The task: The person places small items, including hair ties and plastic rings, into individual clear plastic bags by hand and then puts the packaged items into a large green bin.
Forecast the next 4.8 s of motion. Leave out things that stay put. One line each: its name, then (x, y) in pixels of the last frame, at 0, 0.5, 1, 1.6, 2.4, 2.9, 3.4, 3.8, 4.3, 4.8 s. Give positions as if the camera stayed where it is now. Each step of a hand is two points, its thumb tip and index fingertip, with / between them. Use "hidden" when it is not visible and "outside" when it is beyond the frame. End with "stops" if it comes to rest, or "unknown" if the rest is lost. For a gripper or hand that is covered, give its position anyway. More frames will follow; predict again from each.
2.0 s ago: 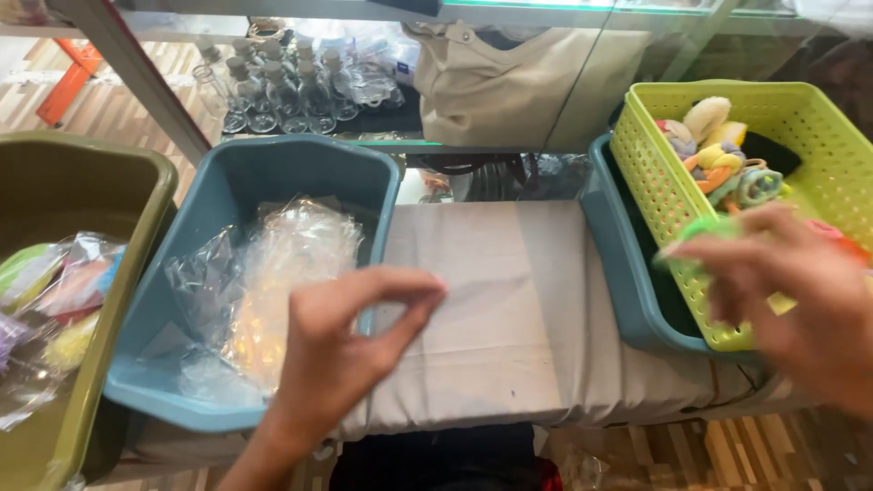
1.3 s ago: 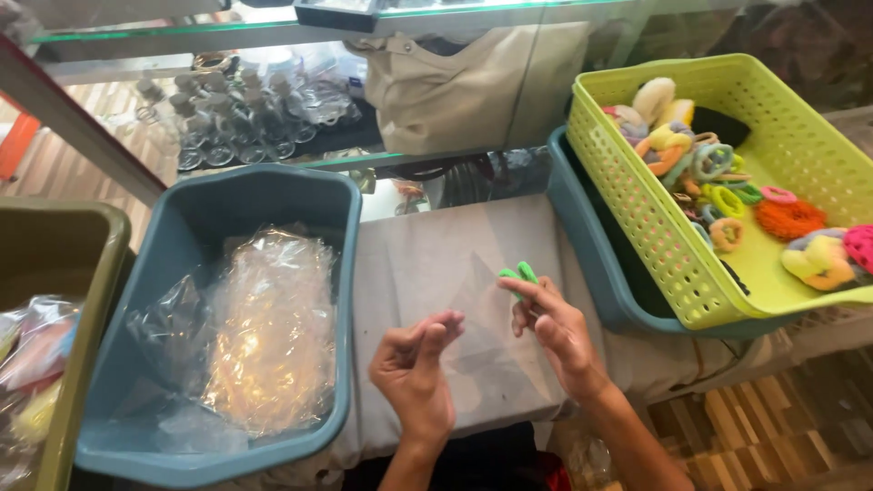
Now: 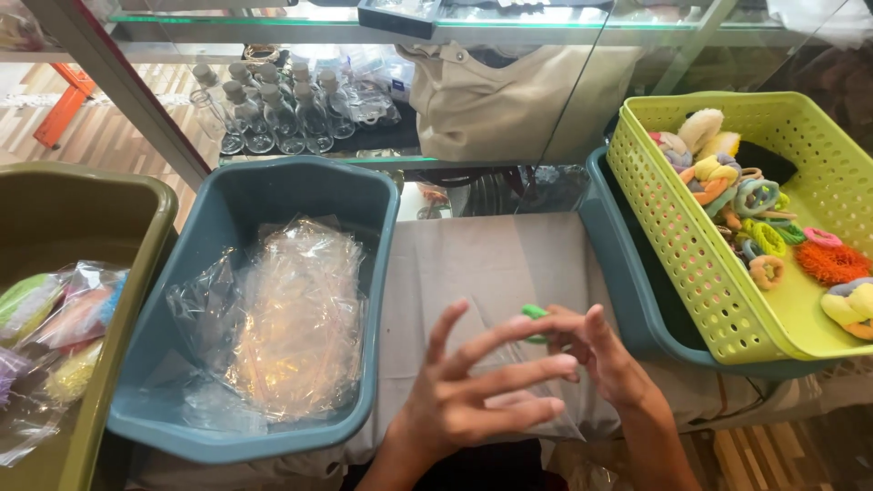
bright green hair ties: (536, 322) (534, 338) (528, 324) (534, 335) (575, 308) (579, 370) (556, 353) (561, 357) (537, 360) (520, 364)
small clear plastic bag: (546, 382) (519, 372) (511, 380) (503, 391) (530, 354) (527, 356) (527, 352) (527, 346) (510, 352) (516, 368)
left hand: (548, 395)/(552, 399) (522, 359)/(523, 335) (549, 390)/(513, 313) (509, 413)/(513, 399) (507, 360)/(506, 344) (519, 380)/(514, 358) (536, 374)/(530, 344) (519, 370)/(513, 341) (519, 375)/(513, 346) (529, 377)/(524, 333)
right hand: (606, 309)/(535, 331) (521, 384)/(517, 352) (558, 334)/(524, 331) (523, 386)/(523, 360) (557, 362)/(571, 320) (600, 389)/(604, 349) (555, 377)/(553, 354) (575, 377)/(579, 353) (532, 383)/(529, 357) (546, 381)/(543, 358)

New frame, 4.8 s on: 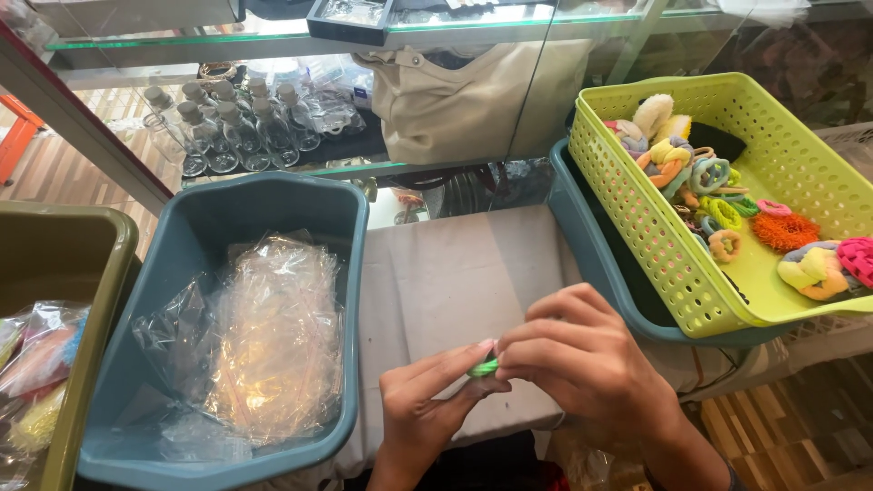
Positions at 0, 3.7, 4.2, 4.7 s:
mint braided hair ties: (709, 175) (744, 201) (674, 160) (749, 188)
right hand: (509, 382)/(504, 359) (733, 193)/(717, 180) (700, 187)/(669, 178) (756, 215)/(733, 171)

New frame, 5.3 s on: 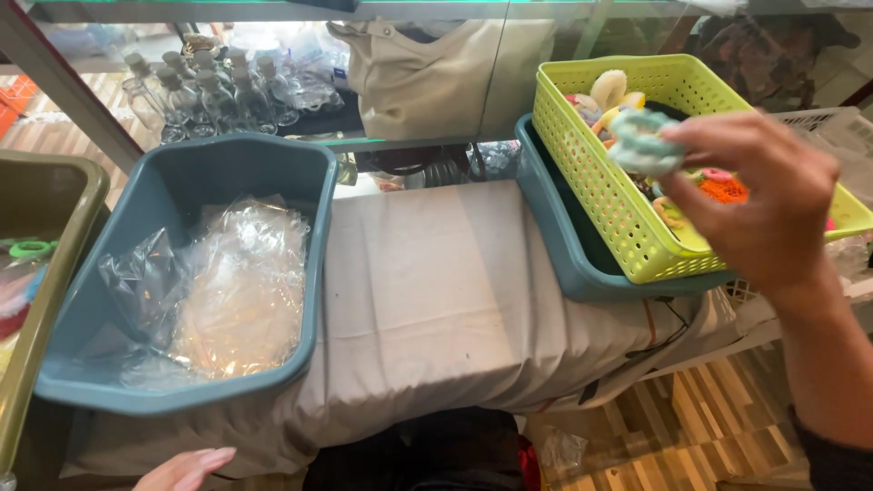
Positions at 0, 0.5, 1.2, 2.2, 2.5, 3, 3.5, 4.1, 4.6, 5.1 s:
mint braided hair ties: (644, 142) (661, 128) (425, 247) (500, 251) (579, 248) (533, 321) (586, 282) (506, 255) (552, 293) (483, 292)
small clear plastic bag: hidden hidden hidden (473, 278) (511, 257) (495, 281) (471, 283) (477, 254) (458, 280) (466, 290)
left hand: (197, 467)/(217, 448) (80, 431)/(99, 400) (277, 332)/(256, 274) (486, 292)/(467, 281) (475, 272)/(449, 246) (472, 290)/(473, 264) (443, 282)/(437, 259) (458, 308)/(440, 268) (443, 284)/(439, 269) (455, 310)/(448, 280)
right hand: (652, 169)/(665, 137) (667, 150)/(679, 102) (437, 264)/(432, 234) (503, 322)/(485, 269) (537, 268)/(535, 244) (500, 309)/(494, 315) (538, 326)/(549, 292) (505, 270)/(496, 259) (560, 311)/(571, 255) (505, 316)/(480, 275)

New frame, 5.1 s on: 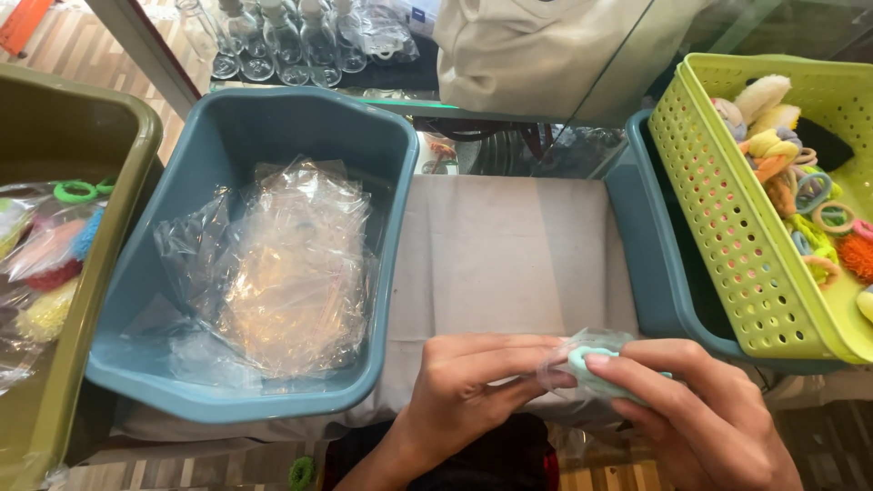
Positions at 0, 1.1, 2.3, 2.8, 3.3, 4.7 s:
mint braided hair ties: (600, 368) (581, 369) (399, 165) (29, 293) stops
small clear plastic bag: (580, 363) (567, 363) (389, 144) (27, 302) stops
left hand: (561, 384)/(561, 349) (566, 402)/(572, 338) (450, 442)/(395, 394) unknown
right hand: (621, 400)/(607, 351) (566, 394)/(572, 350) (393, 193)/(411, 180) (85, 467)/outside (863, 149)/outside (774, 300)/(764, 272)

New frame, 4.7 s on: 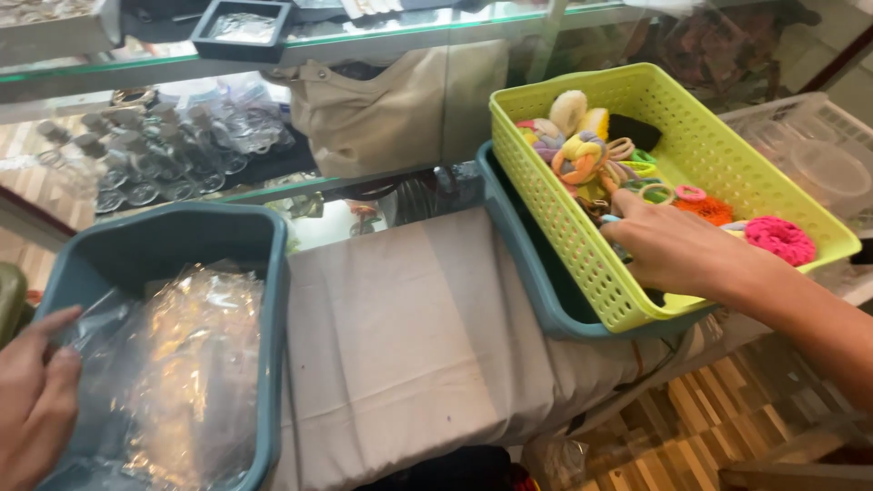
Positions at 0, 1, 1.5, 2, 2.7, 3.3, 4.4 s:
light blue hair ties: (614, 229) (447, 331) (461, 310) (469, 327) (448, 389) (449, 415) (395, 394)
small clear plastic bag: (98, 327) (398, 340) (422, 332) (428, 383) (414, 418) (414, 399) (389, 390)
left hand: (69, 348)/(74, 316) (386, 388)/(380, 409) (429, 388)/(411, 376) (402, 398)/(399, 374) (420, 433)/(412, 418) (412, 426)/(396, 417) (408, 411)/(381, 370)
right hand: (619, 271)/(606, 249) (456, 340)/(447, 305) (444, 352)/(440, 341) (441, 388)/(446, 335) (454, 414)/(437, 391) (455, 435)/(443, 404) (416, 407)/(401, 381)

